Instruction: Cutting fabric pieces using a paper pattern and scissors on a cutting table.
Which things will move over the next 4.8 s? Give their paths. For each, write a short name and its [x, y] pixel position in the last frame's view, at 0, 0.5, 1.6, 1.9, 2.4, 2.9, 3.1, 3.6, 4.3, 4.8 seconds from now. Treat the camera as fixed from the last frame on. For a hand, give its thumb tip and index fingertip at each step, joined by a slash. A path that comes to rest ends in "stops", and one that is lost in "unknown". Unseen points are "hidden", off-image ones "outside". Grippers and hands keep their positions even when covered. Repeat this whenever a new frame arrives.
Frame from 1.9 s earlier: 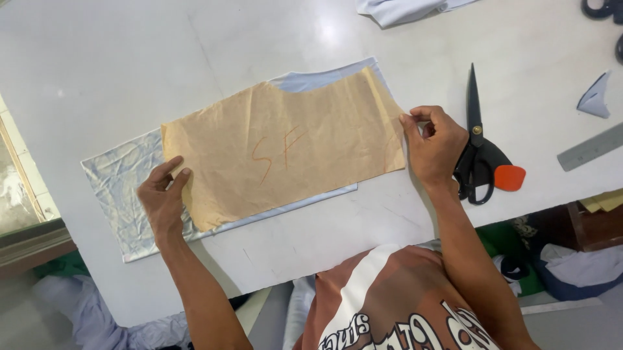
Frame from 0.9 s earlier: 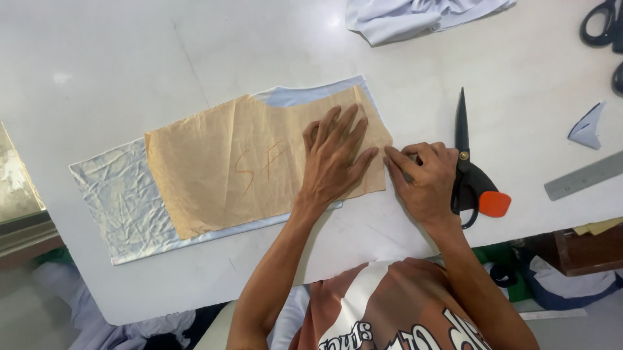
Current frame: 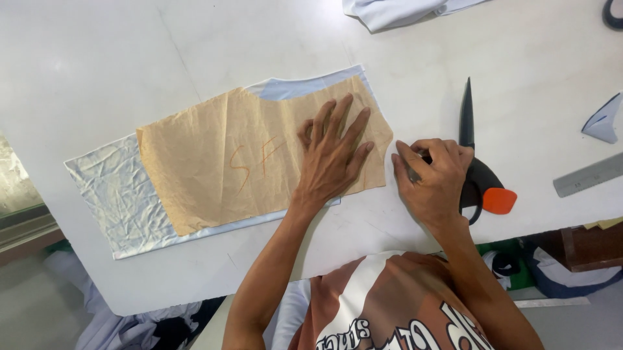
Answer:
black tailor's scissors with brass pivot: [468, 154] [468, 154] [468, 154] [466, 159] [472, 175] [439, 196] [432, 182] [431, 177] [419, 174] [416, 171]
left hand: [371, 142]/[370, 110] [351, 121]/[352, 96] [374, 133]/[365, 100] [371, 133]/[363, 100] [369, 133]/[359, 104] [369, 130]/[359, 101] [369, 130]/[359, 101] [370, 131]/[362, 100] [371, 131]/[360, 97] [372, 130]/[357, 96]
right hand: [396, 152]/[398, 143] [378, 170]/[389, 168] [383, 175]/[395, 168] [436, 195]/[447, 183] [468, 219]/[475, 172] [463, 228]/[437, 199] [442, 220]/[435, 184] [431, 214]/[433, 179] [422, 208]/[421, 176] [414, 203]/[416, 170]

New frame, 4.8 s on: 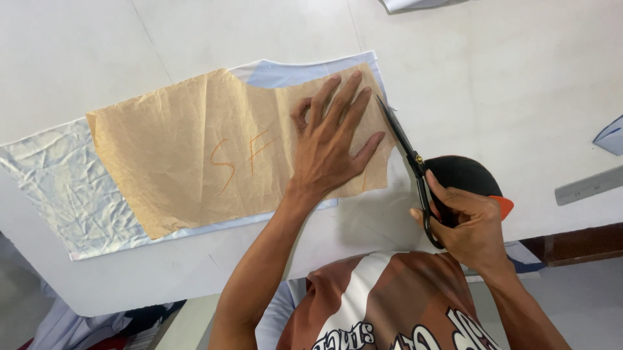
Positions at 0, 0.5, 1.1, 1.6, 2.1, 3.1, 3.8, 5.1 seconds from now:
black tailor's scissors with brass pivot: [420, 172] [415, 169] [413, 161] [416, 154] [411, 146] [408, 139] [407, 134] [464, 104]
left hand: [382, 131]/[369, 91] [382, 130]/[369, 91] [382, 130]/[369, 91] [383, 127]/[369, 91] [383, 125]/[370, 89] [382, 126]/[368, 91] [382, 128]/[368, 88] [300, 107]/[260, 93]
right hand: [420, 210]/[426, 177] [411, 211]/[420, 175] [410, 204]/[421, 167] [413, 196]/[422, 161] [408, 188]/[417, 151] [409, 182]/[414, 144] [417, 177]/[416, 140] [506, 140]/[476, 104]

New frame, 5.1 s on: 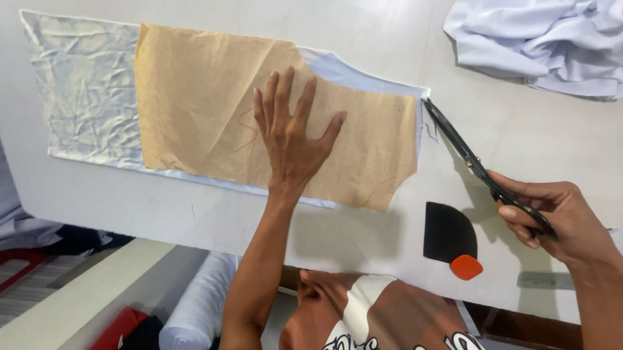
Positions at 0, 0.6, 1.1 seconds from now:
black tailor's scissors with brass pivot: [479, 169] [494, 180] [495, 176]
left hand: [343, 109]/[316, 80] [411, 135]/[406, 109] [413, 137]/[412, 112]
right hand: [502, 214]/[489, 173] [500, 228]/[505, 183] [504, 224]/[504, 178]

